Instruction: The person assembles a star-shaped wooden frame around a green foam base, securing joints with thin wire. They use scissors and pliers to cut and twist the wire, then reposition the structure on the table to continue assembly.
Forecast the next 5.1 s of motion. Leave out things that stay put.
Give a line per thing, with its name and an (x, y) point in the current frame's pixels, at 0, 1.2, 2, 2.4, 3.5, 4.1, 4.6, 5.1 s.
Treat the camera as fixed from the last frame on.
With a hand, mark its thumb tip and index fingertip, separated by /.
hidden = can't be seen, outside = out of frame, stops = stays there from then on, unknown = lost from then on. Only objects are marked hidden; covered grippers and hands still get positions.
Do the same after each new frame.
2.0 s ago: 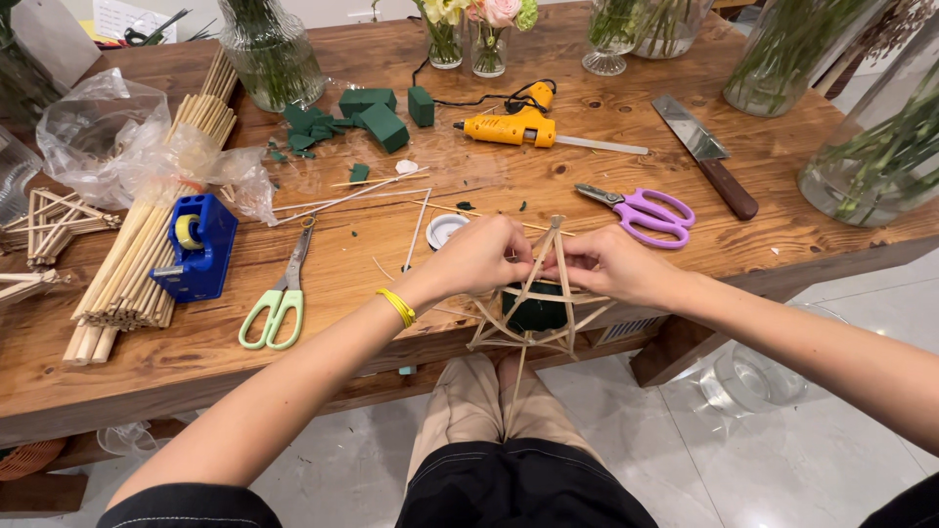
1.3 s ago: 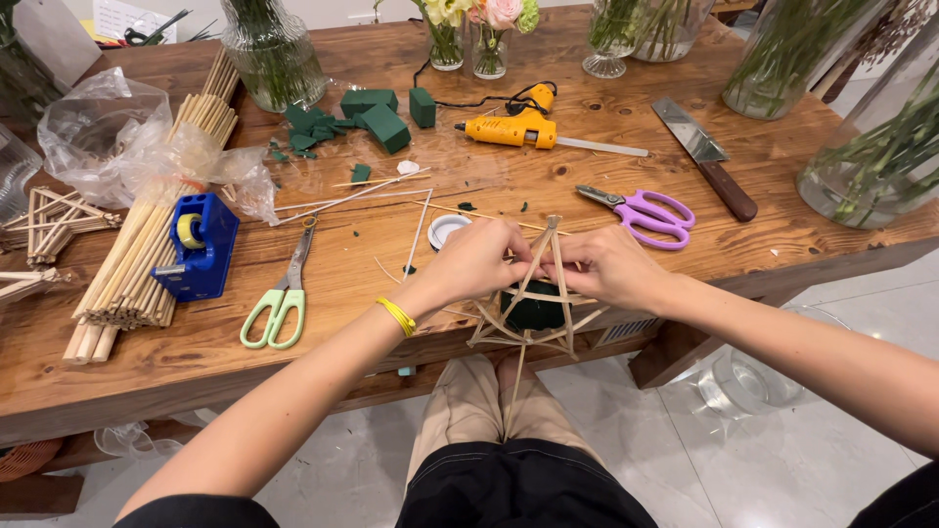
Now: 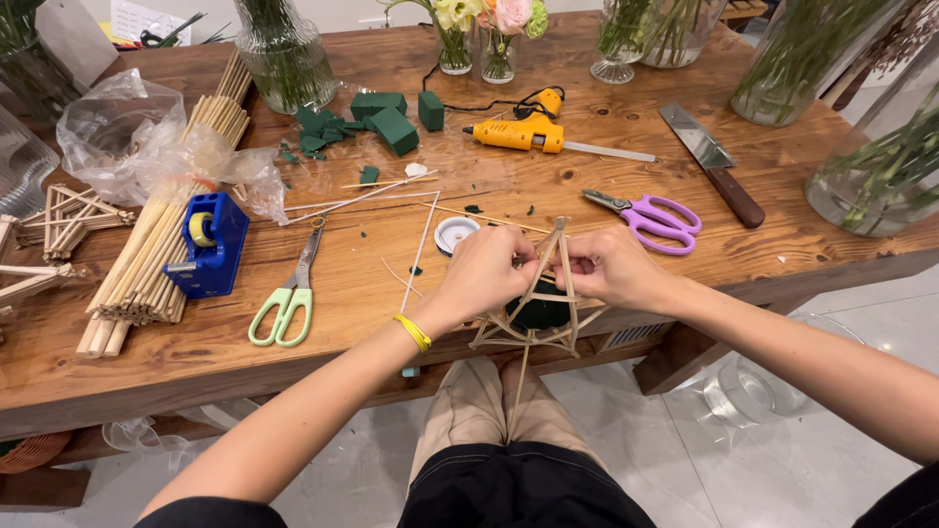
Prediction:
wooden star frame with green foam: (538, 298) (544, 297) (543, 294) (542, 295) (519, 301) (541, 296) (538, 304) (533, 125)
purple-handled scissors: (648, 219) (648, 219) (636, 215) (642, 240) (558, 292) (638, 222) (628, 246) (628, 246)
left hand: (534, 263)/(533, 272) (533, 268)/(537, 267) (496, 262)/(500, 251) (498, 257)/(495, 251) (499, 249)/(498, 251) (484, 250)/(483, 256) (476, 223)/(472, 226) (426, 131)/(438, 119)
right hand: (553, 276)/(562, 277) (561, 279)/(584, 278) (643, 239)/(644, 196) (653, 270)/(653, 213) (556, 233)/(520, 309) (626, 236)/(637, 198) (548, 320)/(532, 255) (559, 112)/(533, 102)

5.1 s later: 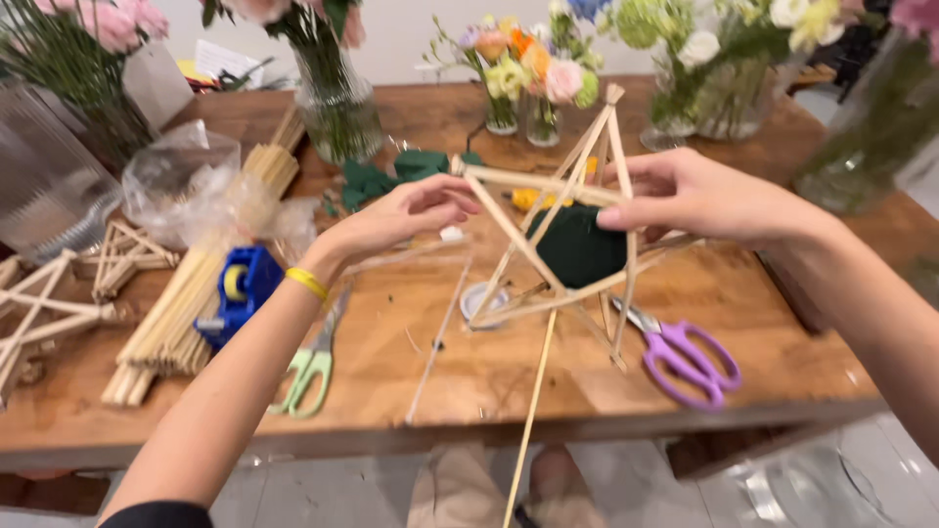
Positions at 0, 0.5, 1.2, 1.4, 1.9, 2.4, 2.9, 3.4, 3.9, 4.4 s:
wooden star frame with green foam: (575, 239) (362, 3) outside hidden outside outside outside outside outside outside
left hand: (463, 227)/(477, 212) (346, 12)/(350, 23) outside unknown
right hand: (604, 233)/(576, 212) outside outside outside outside outside outside outside outside (99, 3)/(103, 11)

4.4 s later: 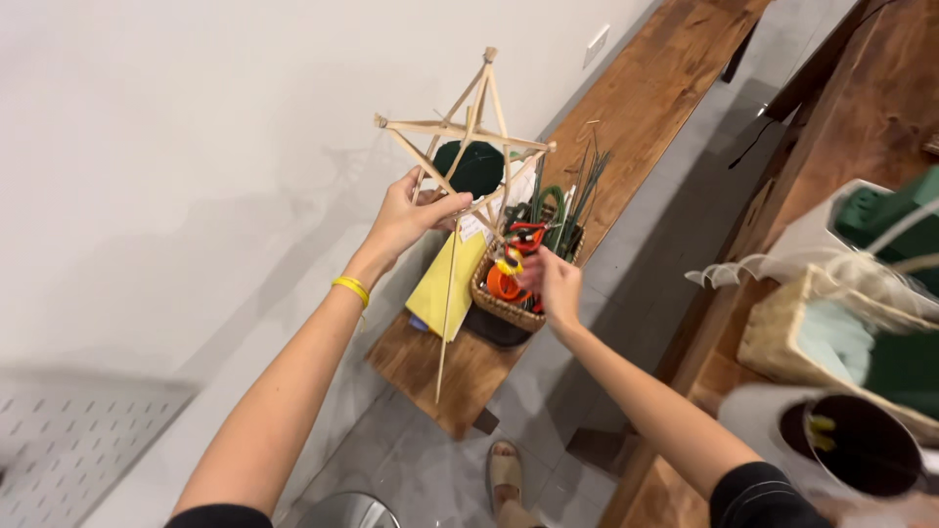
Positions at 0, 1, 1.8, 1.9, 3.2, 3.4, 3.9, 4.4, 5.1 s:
wooden star frame with green foam: (469, 161) (487, 165) outside outside hidden hidden hidden hidden hidden
red and black pliers: hidden hidden (719, 506) outside hidden hidden hidden hidden hidden
left hand: (472, 194)/(446, 173) (476, 192)/(471, 178) outside outside unknown
right hand: (542, 243)/(523, 252) (533, 233)/(535, 240) (759, 520)/outside outside unknown

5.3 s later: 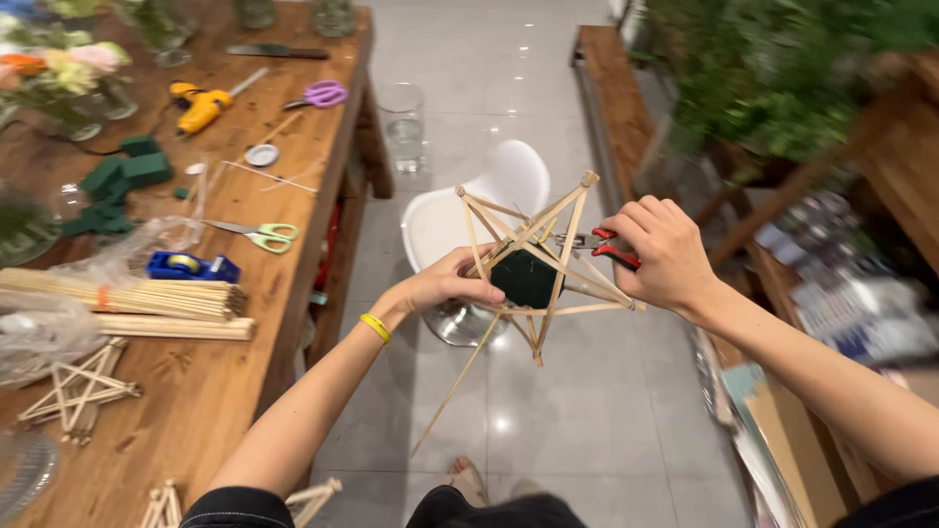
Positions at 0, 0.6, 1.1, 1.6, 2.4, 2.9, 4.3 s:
wooden star frame with green foam: (528, 271) (337, 98) (250, 100) (254, 106) (322, 133) (323, 140) (319, 131)
red and black pliers: (603, 245) (374, 68) (268, 60) (239, 61) (314, 102) (312, 116) (308, 105)
left hand: (512, 303)/(527, 262) (339, 121)/(330, 97) (255, 112)/(234, 111) (268, 116)/(238, 122) (344, 141)/(310, 142) (347, 144)/(308, 153) (301, 131)/(302, 130)
right hand: (628, 249)/(607, 233) (385, 70)/(375, 65) (277, 57)/(268, 54) (242, 61)/(234, 61) (322, 93)/(317, 98) (322, 109)/(311, 116) (321, 101)/(309, 106)

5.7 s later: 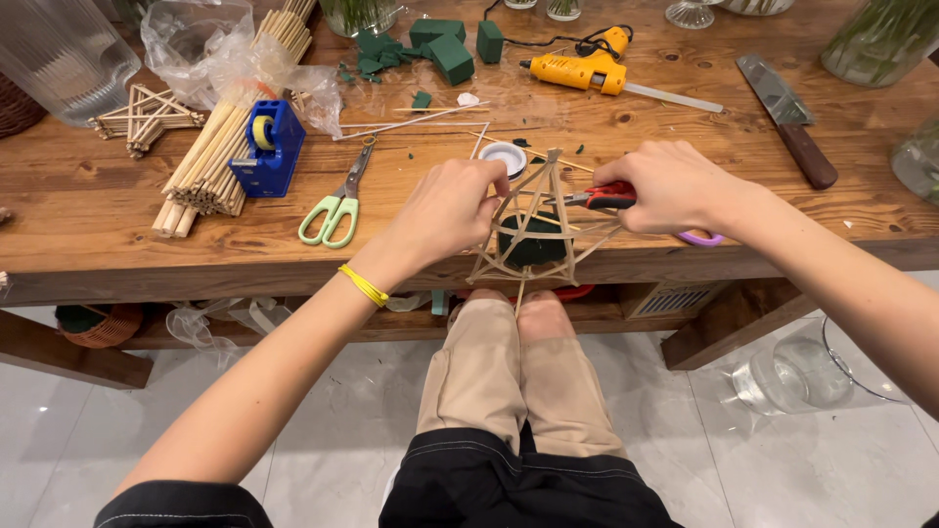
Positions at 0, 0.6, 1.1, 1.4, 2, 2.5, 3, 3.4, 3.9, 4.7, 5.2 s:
left hand: (495, 200)/(503, 202) (507, 221)/(507, 223) (508, 223)/(503, 222) (505, 223)/(503, 223) (515, 226)/(507, 214) (513, 212)/(500, 222) (538, 219)/(525, 227) (530, 212)/(527, 218) (523, 211)/(539, 211) (554, 210)/(553, 196) (541, 205)/(542, 193)
right hand: (636, 216)/(612, 204) (628, 218)/(619, 214) (630, 218)/(616, 213) (634, 214)/(627, 213) (642, 219)/(637, 219) (644, 221)/(642, 220) (630, 219)/(631, 217) (636, 221)/(629, 222) (641, 219)/(632, 225) (643, 225)/(629, 222) (644, 222)/(630, 212)

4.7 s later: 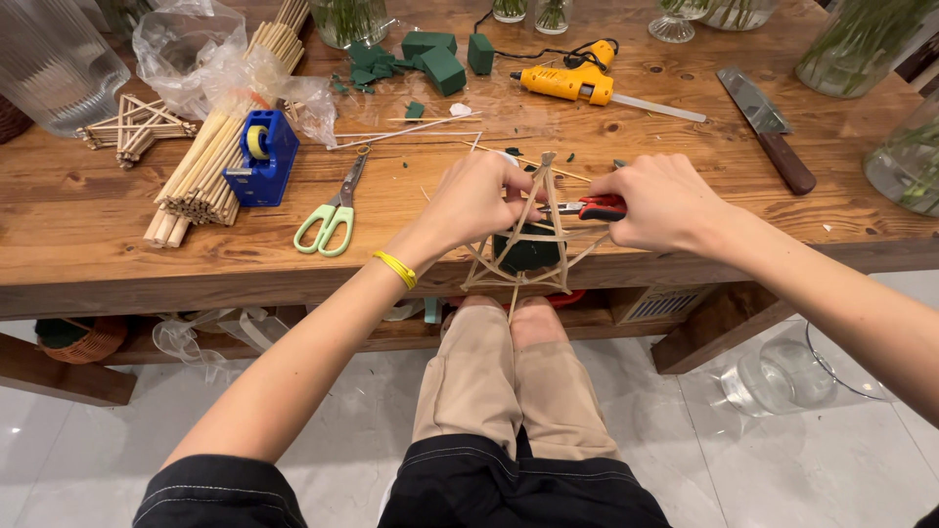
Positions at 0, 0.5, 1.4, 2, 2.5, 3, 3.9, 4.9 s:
red and black pliers: (591, 208) (595, 205) (588, 197) (585, 194) (585, 191) (581, 187) (586, 188) (589, 190)
left hand: (545, 214)/(544, 201) (533, 209)/(533, 198) (535, 205)/(535, 196) (530, 212)/(530, 206) (513, 189)/(513, 198) (507, 202)/(508, 205) (518, 201)/(520, 203) (522, 202)/(520, 209)
right hand: (631, 227)/(618, 226) (632, 225)/(618, 216) (620, 218)/(603, 221) (614, 212)/(609, 219) (620, 211)/(610, 214) (610, 203)/(603, 210) (618, 205)/(611, 206) (622, 208)/(613, 208)

